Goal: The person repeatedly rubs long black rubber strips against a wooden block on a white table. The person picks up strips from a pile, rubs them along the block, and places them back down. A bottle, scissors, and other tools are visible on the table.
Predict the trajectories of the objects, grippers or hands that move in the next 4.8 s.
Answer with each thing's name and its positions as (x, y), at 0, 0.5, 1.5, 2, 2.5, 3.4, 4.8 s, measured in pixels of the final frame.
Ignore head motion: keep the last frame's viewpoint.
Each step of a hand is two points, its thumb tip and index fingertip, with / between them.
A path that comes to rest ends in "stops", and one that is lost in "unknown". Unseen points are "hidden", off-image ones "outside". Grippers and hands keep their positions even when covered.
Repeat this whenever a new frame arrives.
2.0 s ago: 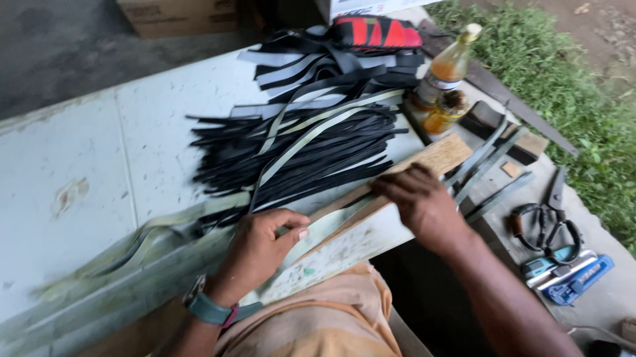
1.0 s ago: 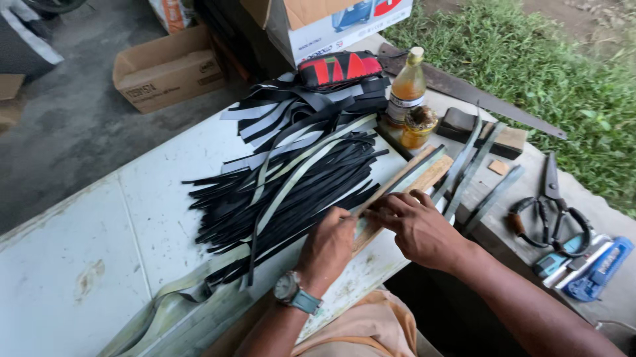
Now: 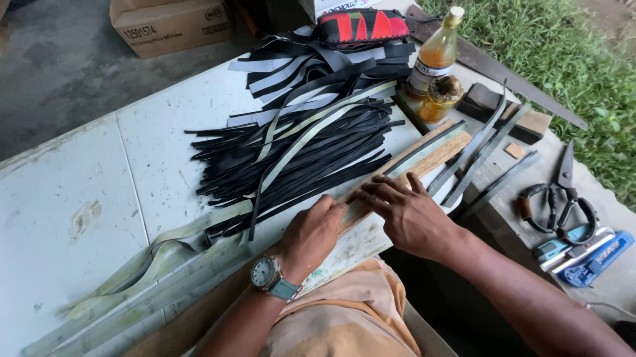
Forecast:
pale green and black rubber strip (first): (363, 193) (359, 198) (358, 194) (359, 192) (367, 185) (372, 182) (360, 190)
left hand: (340, 215)/(342, 208) (322, 227)/(328, 221) (302, 246)/(308, 237) (287, 250)/(297, 234) (290, 252)/(294, 241) (296, 273)/(292, 241) (282, 258)/(277, 249)
right hand: (391, 220)/(359, 193) (377, 229)/(349, 201) (353, 240)/(323, 215) (348, 243)/(317, 216) (341, 249)/(307, 226) (361, 232)/(329, 207) (466, 137)/(456, 125)

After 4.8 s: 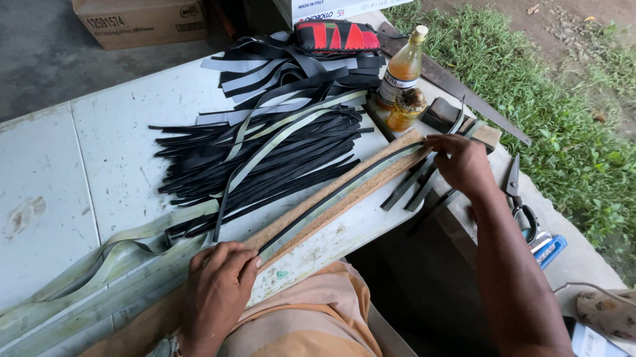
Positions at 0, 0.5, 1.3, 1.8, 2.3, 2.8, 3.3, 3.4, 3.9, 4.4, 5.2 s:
pale green and black rubber strip (first): (338, 196) (326, 185) (437, 209) (405, 203) (270, 119) (264, 129) stops
pale green and black rubber strip (second): (117, 238) (117, 238) (117, 238) (117, 238) (117, 238) (117, 238) (117, 238) (117, 238) (118, 210) (51, 190) (302, 238)
curled green and black rubber strip: (127, 253) (127, 253) (127, 253) (127, 253) (127, 253) (127, 253) (127, 253) (127, 253) (127, 253) (127, 253) (181, 288)
left hand: (257, 261)/(252, 252) (307, 212)/(294, 175) (387, 294)/(393, 296) (275, 349)/(282, 349) (175, 175)/(176, 181) (159, 192)/(153, 184) (150, 199)/(154, 191) (148, 192)/(151, 185) (181, 200)/(177, 174) (129, 194)/(130, 167) (179, 324)/(179, 303)
right hand: (438, 150)/(429, 139) (399, 161)/(398, 136) (476, 111)/(499, 95) (487, 73)/(490, 67) (388, 53)/(375, 40) (344, 139)/(327, 136) (233, 175)/(212, 158) (223, 180)/(209, 157) (205, 189)/(206, 183) (230, 133)/(233, 131) (393, 175)/(389, 169)

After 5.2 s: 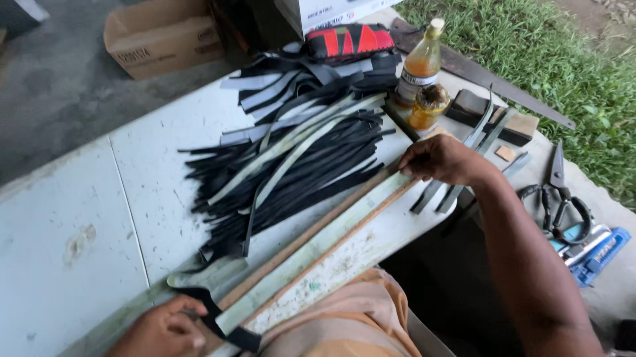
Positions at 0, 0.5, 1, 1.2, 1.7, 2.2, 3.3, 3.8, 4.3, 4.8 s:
pale green and black rubber strip (second): (316, 248) (311, 242) (305, 239) (304, 242) (299, 220) (322, 216) (299, 240) (298, 239) (297, 239) (293, 246)
curled green and black rubber strip: (204, 300) (196, 291) (179, 304) (141, 257) stops
left hand: (205, 336)/(204, 315) (194, 311)/(195, 308) (167, 302)/(169, 298) (91, 291)/(98, 277) (360, 191)/(359, 181) (383, 176)/(390, 175) (370, 193)/(370, 194) (361, 199)/(362, 197) (350, 211)/(351, 209) (337, 223)/(342, 216)
right hand: (407, 172)/(402, 167) (412, 165)/(407, 160) (412, 161)/(404, 156) (407, 162)/(403, 157) (408, 161)/(399, 155) (408, 163)/(401, 160) (417, 200)/(390, 173) (408, 203)/(378, 176) (398, 216)/(365, 188) (387, 228)/(354, 198)

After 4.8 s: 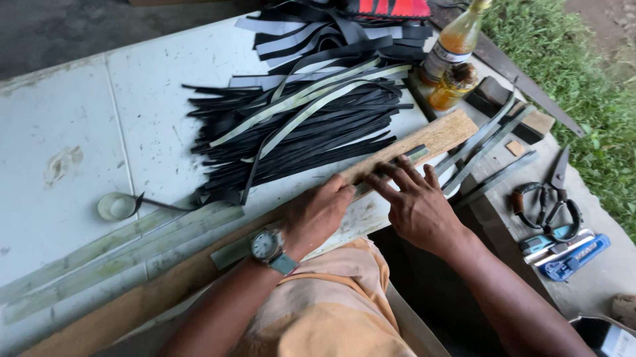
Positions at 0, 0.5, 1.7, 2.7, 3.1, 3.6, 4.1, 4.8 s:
pale green and black rubber strip (second): (316, 206) (324, 201) (331, 207) (316, 213) (316, 211) (335, 197) (317, 220) (357, 186)
left hand: (346, 196)/(352, 189) (336, 203)/(344, 198) (323, 219)/(331, 211) (293, 229)/(303, 218) (283, 233)/(297, 217) (273, 238)/(288, 223) (274, 237)/(283, 216) (346, 189)/(354, 179)
right hand: (394, 208)/(366, 173) (407, 205)/(374, 175) (377, 231)/(348, 189) (348, 237)/(322, 205) (339, 242)/(304, 210) (433, 172)/(421, 157) (334, 232)/(315, 206) (456, 160)/(443, 120)

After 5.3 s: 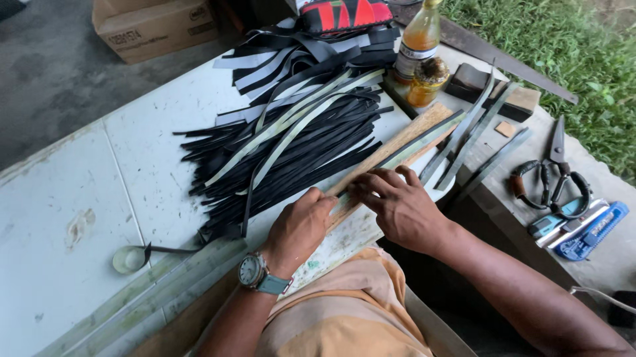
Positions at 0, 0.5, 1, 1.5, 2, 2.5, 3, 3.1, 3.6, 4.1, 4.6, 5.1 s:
pale green and black rubber strip (second): (348, 196) (339, 197) (344, 191) (347, 189) (348, 187) (352, 181) (356, 179) (359, 178) (357, 175) (361, 174) (356, 181) (352, 182)
left hand: (327, 210)/(333, 200) (317, 211)/(327, 200) (309, 216)/(319, 207) (301, 221)/(310, 210) (297, 227)/(303, 215) (289, 233)/(295, 222) (277, 245)/(282, 230) (277, 246)/(281, 230) (261, 257)/(268, 244) (272, 265)/(274, 234) (277, 267)/(271, 242) (283, 256)/(280, 246)
right hand: (381, 212)/(351, 190) (372, 217)/(338, 193) (366, 223)/(334, 195) (361, 225)/(327, 198) (351, 229)/(318, 203) (341, 232)/(309, 209) (331, 236)/(294, 214) (332, 240)/(295, 215) (318, 242)/(285, 224) (346, 221)/(317, 199) (408, 182)/(383, 151) (446, 154)/(427, 120)

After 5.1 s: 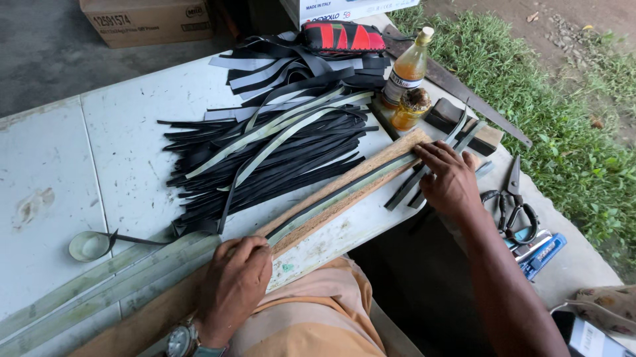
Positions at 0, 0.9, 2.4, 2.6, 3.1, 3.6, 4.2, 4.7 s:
pale green and black rubber strip (second): (343, 192) (324, 197) (317, 210) (316, 207) (269, 146) (275, 119) stops
left hand: (270, 256)/(268, 247) (234, 256)/(214, 233) (219, 273)/(216, 248) (221, 273)/(217, 247) (145, 179)/(149, 174) (211, 203)/(202, 198) (228, 204)/(224, 191) (143, 197)/(142, 202)
right hand: (430, 178)/(416, 145) (319, 251)/(307, 225) (417, 165)/(411, 151) (408, 164)/(410, 156) (372, 103)/(373, 100) (332, 179)/(319, 176) (327, 172)/(321, 170) (328, 177)/(322, 173)

